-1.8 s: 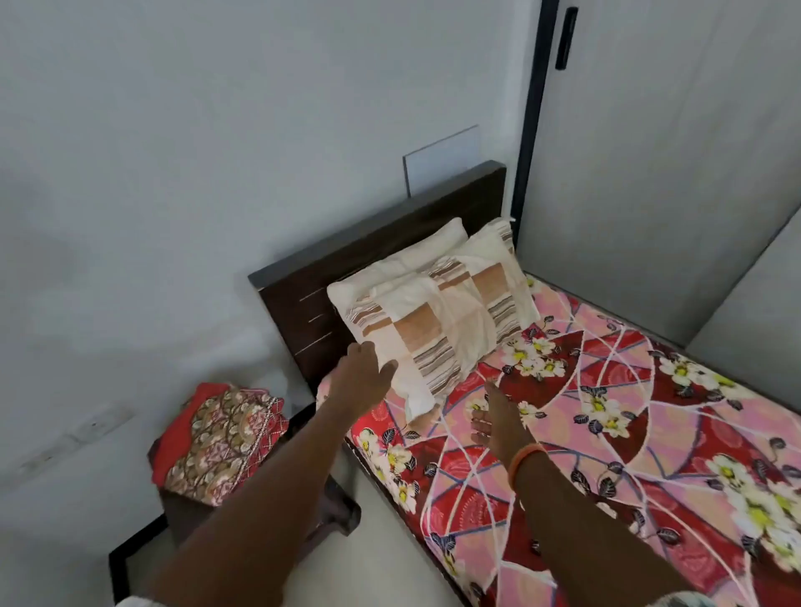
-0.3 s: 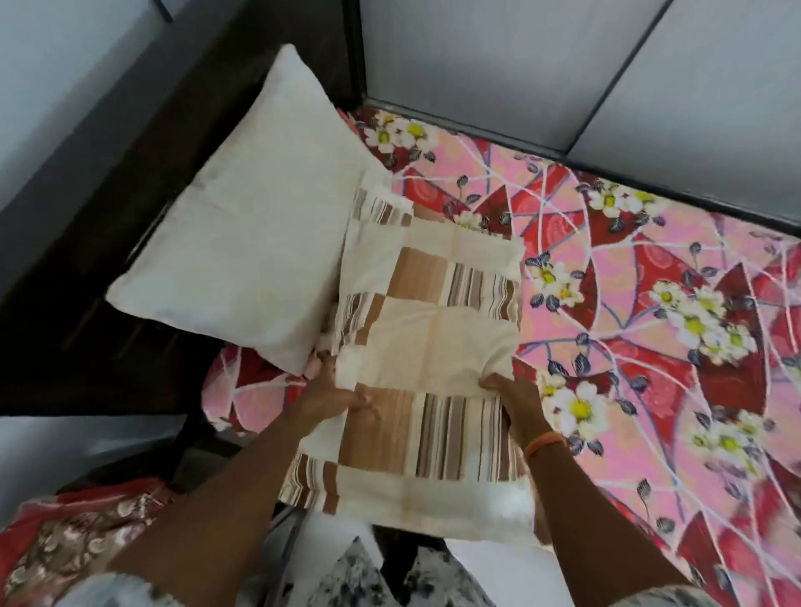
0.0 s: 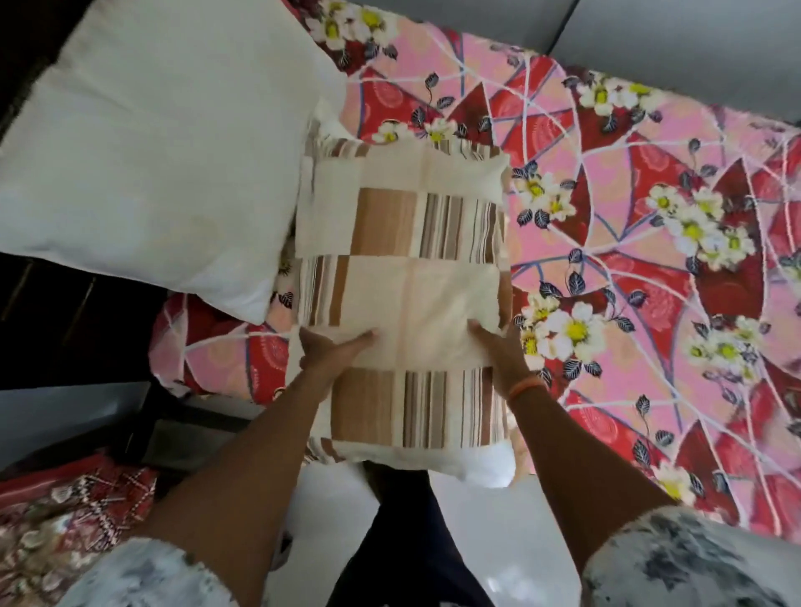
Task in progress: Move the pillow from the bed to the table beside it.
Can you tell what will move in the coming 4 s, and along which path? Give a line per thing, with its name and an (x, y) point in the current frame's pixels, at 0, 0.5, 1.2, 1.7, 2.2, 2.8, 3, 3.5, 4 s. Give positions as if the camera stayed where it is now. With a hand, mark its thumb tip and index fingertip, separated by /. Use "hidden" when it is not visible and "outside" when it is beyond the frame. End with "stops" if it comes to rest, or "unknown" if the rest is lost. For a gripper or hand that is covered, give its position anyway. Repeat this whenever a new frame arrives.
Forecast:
brown and cream patterned pillow: (407, 307) (535, 394) outside hidden hidden hidden hidden hidden hidden
left hand: (379, 329)/(316, 325) (453, 346)/(423, 334) outside outside unknown
right hand: (469, 326)/(482, 317) (636, 368)/(642, 336) outside unknown

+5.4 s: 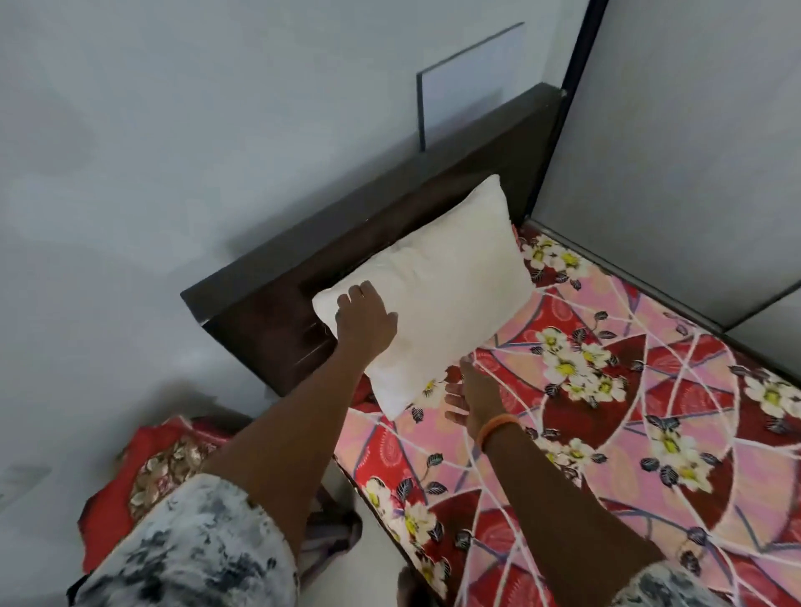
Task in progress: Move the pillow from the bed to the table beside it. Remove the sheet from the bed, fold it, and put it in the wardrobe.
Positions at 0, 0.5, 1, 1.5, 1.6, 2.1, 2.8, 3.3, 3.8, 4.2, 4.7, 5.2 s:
plain white pillow: (432, 290) (450, 288) (467, 443) (473, 461) (503, 485) outside hidden hidden hidden hidden hidden hidden
left hand: (396, 311)/(363, 287) (431, 296)/(424, 300) (390, 498)/(370, 484) (433, 461)/(415, 446) (453, 464)/(439, 449) outside unknown
right hand: (463, 359)/(452, 373) (475, 360)/(463, 376) (504, 472)/(531, 498) (540, 476)/(556, 470) (580, 492)/(591, 482) outside unknown

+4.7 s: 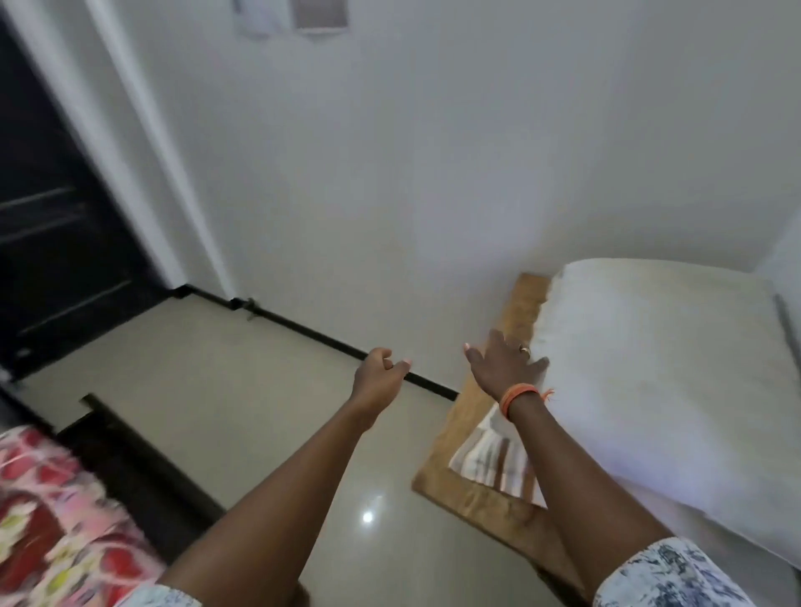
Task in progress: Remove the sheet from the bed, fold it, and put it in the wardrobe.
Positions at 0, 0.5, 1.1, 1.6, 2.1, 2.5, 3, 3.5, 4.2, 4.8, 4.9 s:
left hand: (396, 365)/(380, 360) outside unknown
right hand: (459, 353)/(481, 349) outside unknown

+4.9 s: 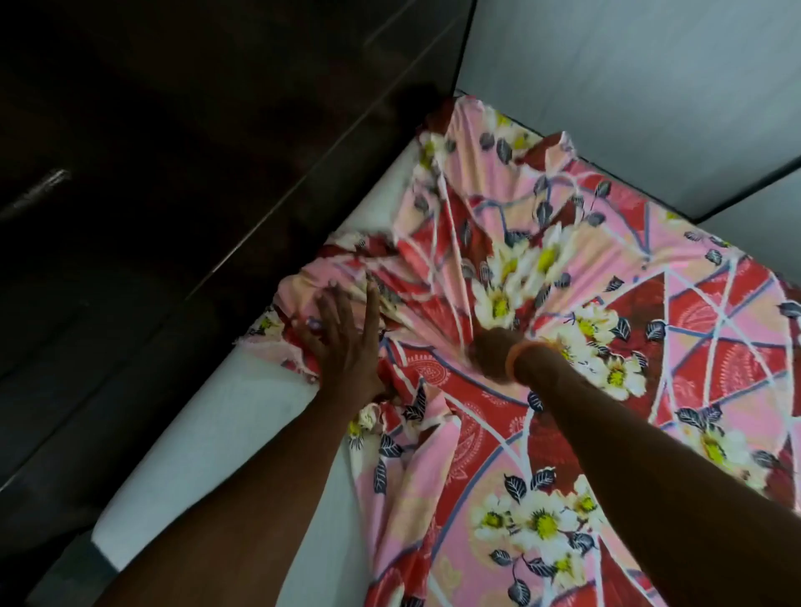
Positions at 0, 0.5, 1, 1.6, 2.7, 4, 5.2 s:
pink and red floral bedsheet: (563, 400) (689, 476) (705, 516) (739, 507) outside hidden outside
left hand: (406, 392)/(364, 290) (555, 560)/(545, 528) (524, 471)/(520, 385) (549, 468)/(555, 389) outside unknown
right hand: (478, 353)/(476, 337) (546, 476)/(549, 452) (571, 420)/(593, 424) (649, 441)/(642, 424) outside unknown

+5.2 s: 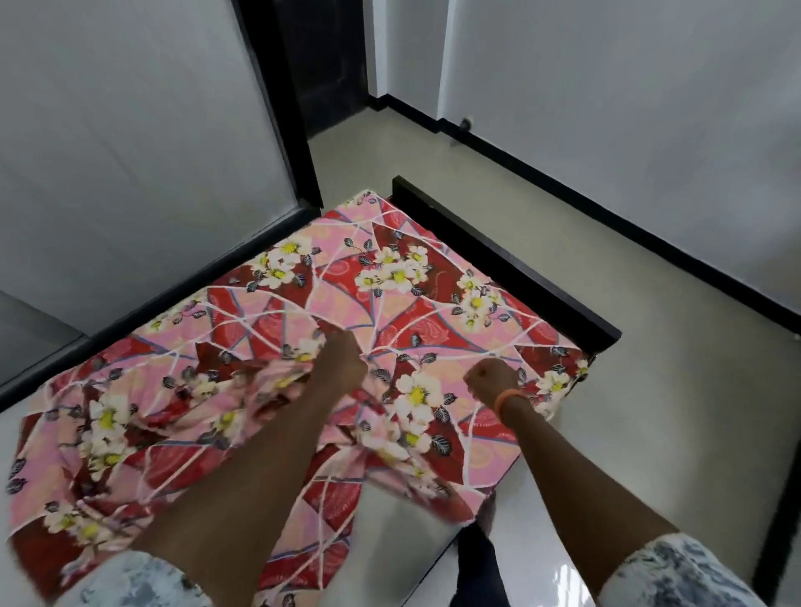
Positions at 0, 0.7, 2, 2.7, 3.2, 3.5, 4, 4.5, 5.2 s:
pink and red floral bedsheet: (294, 363) (395, 351) (264, 376) (312, 307) (314, 303) (300, 352) (261, 412) (253, 433) (223, 440)
left hand: (358, 362)/(351, 347) (514, 400)/(480, 370) (360, 363)/(345, 349) (373, 273)/(315, 307) (375, 271)/(317, 305) (363, 326)/(336, 314) (310, 474)/(246, 508) (242, 560)/outside (131, 565)/(157, 579)
right hand: (469, 377)/(472, 391) (577, 363)/(578, 361) (398, 330)/(402, 326) (358, 227)/(375, 208) (370, 226)/(377, 225) (370, 322)/(375, 324) (346, 381)/(365, 361) (322, 457)/(316, 424) (173, 596)/(163, 579)

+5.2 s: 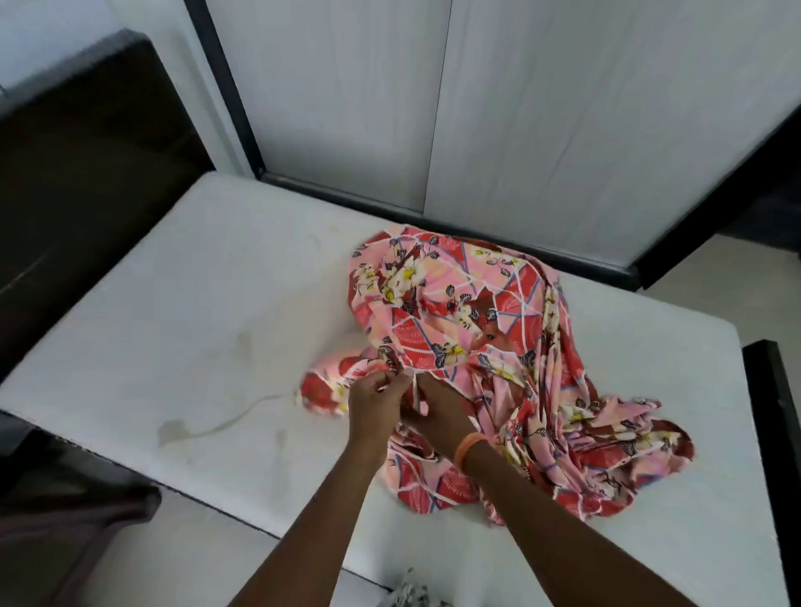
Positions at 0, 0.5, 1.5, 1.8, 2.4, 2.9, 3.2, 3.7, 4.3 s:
pink and red floral bedsheet: (482, 369) (519, 433) (548, 445) (563, 436) (572, 416) (574, 430) (583, 428) (595, 434) (568, 394)
left hand: (405, 373)/(405, 395) (462, 348)/(462, 309) (600, 292)/(584, 292) (584, 278)/(557, 249) (464, 255)/(469, 261) (586, 221)/(603, 200) (539, 220)/(537, 240) (564, 263)/(509, 273) (380, 93)/(413, 108)
right hand: (396, 412)/(401, 397) (514, 283)/(498, 332) (595, 277)/(563, 283) (627, 244)/(604, 261) (670, 224)/(693, 233) (579, 281)/(599, 254) (656, 226)/(693, 259) (738, 230)/(732, 232) (679, 337)/(672, 333)

